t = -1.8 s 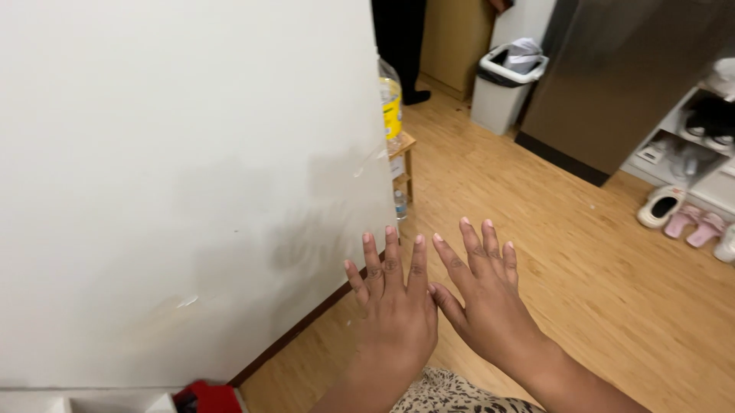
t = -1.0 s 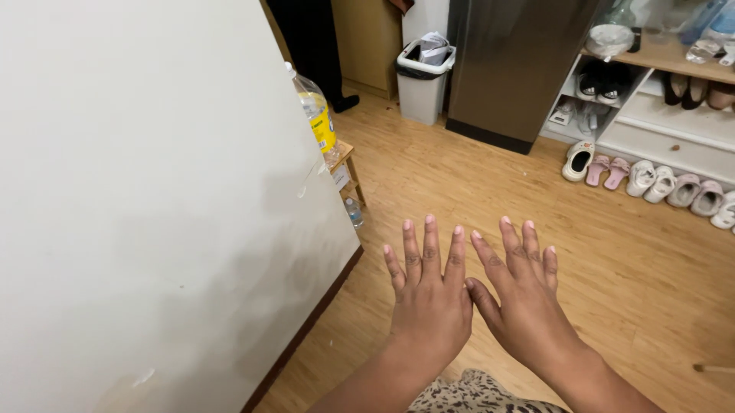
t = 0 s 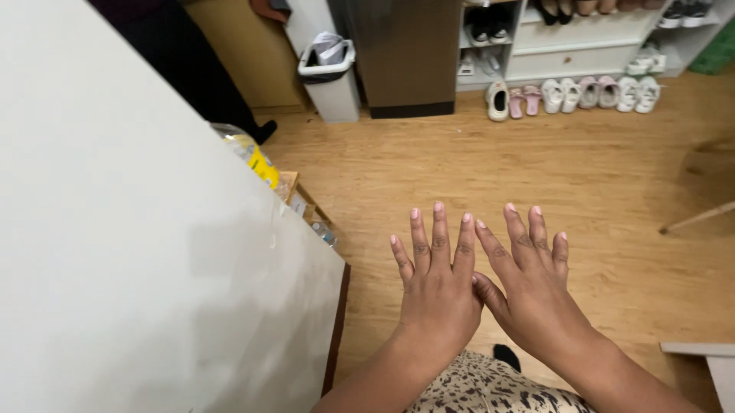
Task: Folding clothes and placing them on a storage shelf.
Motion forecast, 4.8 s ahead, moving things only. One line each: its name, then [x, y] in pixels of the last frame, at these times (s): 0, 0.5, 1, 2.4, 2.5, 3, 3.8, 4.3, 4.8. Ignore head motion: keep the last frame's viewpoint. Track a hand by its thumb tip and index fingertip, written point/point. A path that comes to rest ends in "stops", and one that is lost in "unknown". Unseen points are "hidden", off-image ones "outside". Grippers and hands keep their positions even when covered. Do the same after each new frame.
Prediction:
left hand: [472, 275]/[465, 219] [553, 268]/[557, 208] [677, 243]/[701, 178] outside outside outside outside outside outside
right hand: [475, 281]/[479, 227] [556, 273]/[567, 220] [685, 247]/[713, 190] outside outside outside outside outside outside

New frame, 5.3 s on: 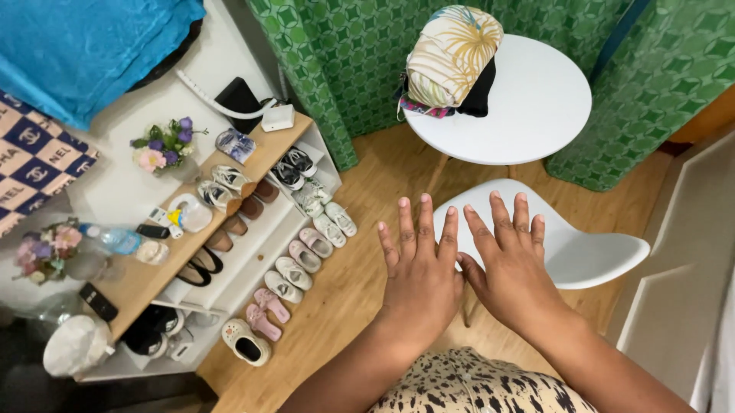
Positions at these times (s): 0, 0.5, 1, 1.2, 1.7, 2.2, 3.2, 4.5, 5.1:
left hand: [460, 266]/[449, 210] [415, 236]/[407, 181] [410, 221]/[408, 167] [411, 198]/[405, 148] [430, 156]/[427, 103] [453, 133]/[452, 79] [451, 118]/[456, 75] [446, 105]/[456, 81] [445, 59]/[451, 46]
right hand: [462, 259]/[469, 211] [419, 233]/[431, 190] [415, 220]/[430, 177] [414, 200]/[426, 156] [433, 154]/[445, 113] [458, 133]/[466, 91] [470, 110]/[481, 82] [464, 108]/[477, 93] [463, 105]/[475, 99]

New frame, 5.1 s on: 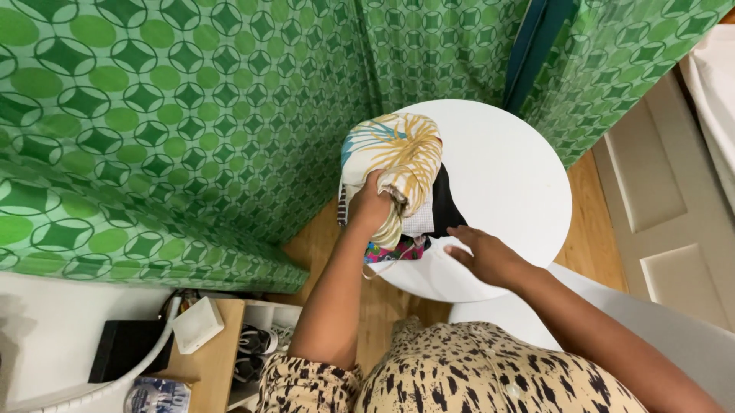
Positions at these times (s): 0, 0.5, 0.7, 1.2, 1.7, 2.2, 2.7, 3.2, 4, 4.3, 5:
folded white palm-print sheet: [393, 170] [399, 178] [399, 182] [402, 181] [405, 181] [408, 186] [418, 220] [411, 214] [384, 276] [383, 319] outside
left hand: [385, 192]/[381, 169] [424, 219]/[419, 187] [392, 195]/[381, 180] [388, 182]/[373, 180] [386, 175]/[400, 171] [351, 187]/[390, 172] [367, 187]/[402, 173] [363, 235]/[397, 221] [370, 372]/[398, 344] outside/[389, 389] outside
right hand: [449, 256]/[452, 231] [443, 192]/[420, 203] [443, 194]/[421, 198] [449, 192]/[433, 195] [452, 188]/[432, 188] [444, 182]/[431, 176] [467, 226]/[435, 212] [489, 246]/[452, 238] [514, 294]/[446, 288] [479, 329]/[436, 305] [424, 348]/[387, 346]

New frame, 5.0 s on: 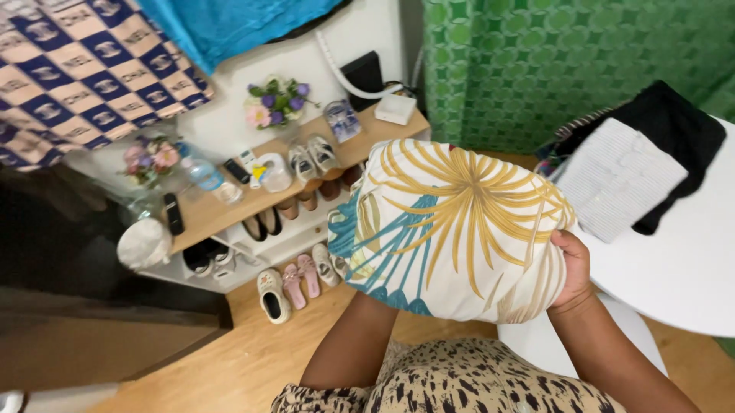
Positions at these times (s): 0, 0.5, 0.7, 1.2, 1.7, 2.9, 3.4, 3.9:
folded white palm-print sheet: [452, 231] [374, 254] [352, 274] [305, 301] [263, 344] outside outside outside
left hand: [351, 253]/[377, 245] [279, 282]/[301, 267] [260, 269]/[280, 252] [203, 329]/[221, 308] outside/[192, 362] outside outside outside
right hand: [553, 233]/[523, 214] [452, 226]/[419, 219] [418, 234]/[389, 230] [358, 242]/[329, 238] [281, 289]/[257, 293] [240, 318]/[224, 346] [212, 364]/[198, 401] outside

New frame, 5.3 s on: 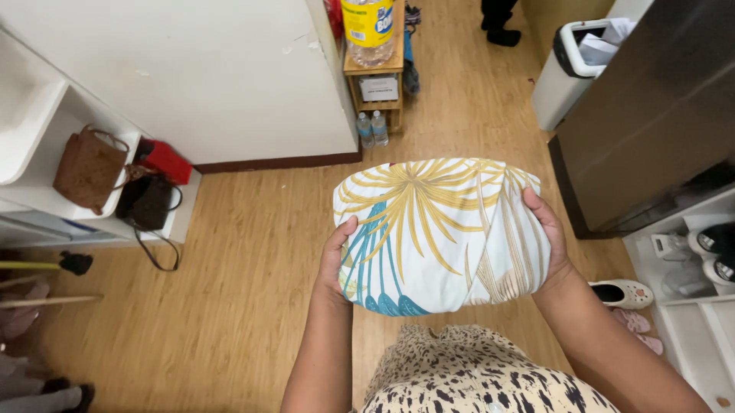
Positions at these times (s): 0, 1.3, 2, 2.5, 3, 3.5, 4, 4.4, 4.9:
folded white palm-print sheet: [440, 235] [363, 191] [287, 185] [227, 190] [206, 193] [188, 187] [159, 145] [155, 113] [157, 112]
left hand: [356, 217]/[387, 207] [287, 226]/[304, 208] [210, 227]/[231, 209] [142, 230]/[171, 209] [124, 233]/[153, 213] [107, 232]/[134, 212] [85, 192]/[110, 174] [86, 155]/[109, 140] [94, 154]/[116, 142]
right hand: [525, 189]/[482, 185] [394, 116]/[363, 133] [310, 110]/[283, 129] [256, 120]/[229, 133] [237, 124]/[212, 134] [214, 116]/[196, 132] [176, 77]/[156, 95] [167, 45]/[150, 64] [166, 49]/[152, 67]

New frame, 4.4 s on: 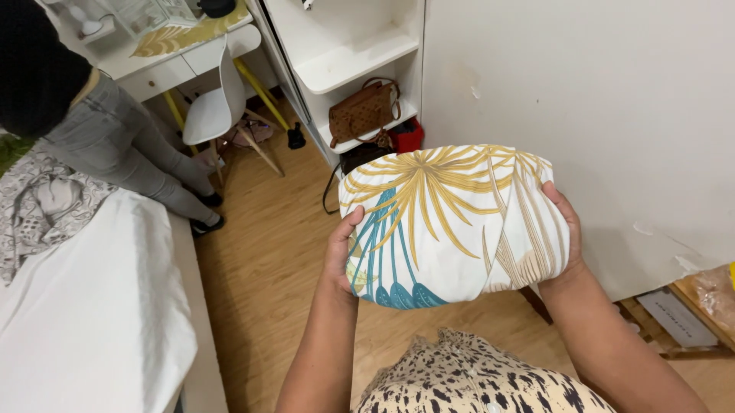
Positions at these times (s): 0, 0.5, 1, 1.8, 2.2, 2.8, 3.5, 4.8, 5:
folded white palm-print sheet: [452, 225] [455, 211] [436, 178] [393, 121] [380, 105] [380, 95] [396, 37] outside outside
left hand: [362, 208]/[392, 201] [369, 200]/[395, 195] [356, 167]/[382, 164] [323, 103]/[349, 106] [315, 90]/[343, 92] [314, 81]/[341, 84] [328, 30]/[351, 32] outside outside
right hand: [546, 184]/[504, 173] [537, 168]/[500, 162] [512, 137]/[478, 134] [463, 86]/[437, 83] [446, 69]/[424, 66] [447, 63]/[425, 61] outside outside outside

